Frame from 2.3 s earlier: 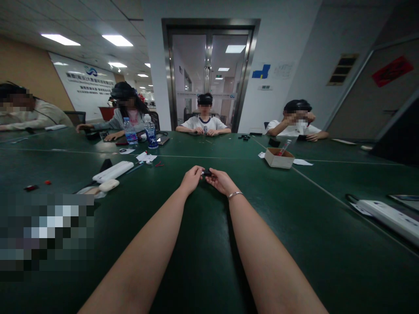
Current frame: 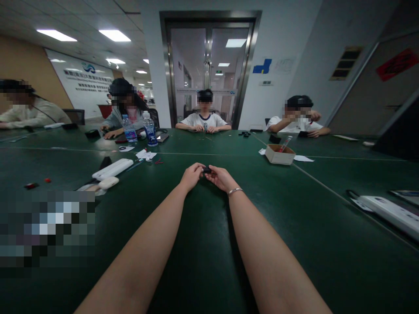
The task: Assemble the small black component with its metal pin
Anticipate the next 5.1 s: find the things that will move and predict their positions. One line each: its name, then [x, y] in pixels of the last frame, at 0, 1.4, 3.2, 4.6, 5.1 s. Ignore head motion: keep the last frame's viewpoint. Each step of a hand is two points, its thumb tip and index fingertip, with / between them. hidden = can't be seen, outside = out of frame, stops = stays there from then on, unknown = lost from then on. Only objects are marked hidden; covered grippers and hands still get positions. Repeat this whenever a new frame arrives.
small black component with metal tip: [206, 170] [206, 170] [129, 207] [216, 173] [210, 171]
left hand: [202, 167]/[205, 168] [201, 167]/[205, 169] [138, 213]/[138, 212] unknown
right hand: [209, 167]/[208, 168] [209, 167]/[209, 168] [386, 227]/[363, 214] [209, 180]/[213, 177] [204, 177]/[207, 175]

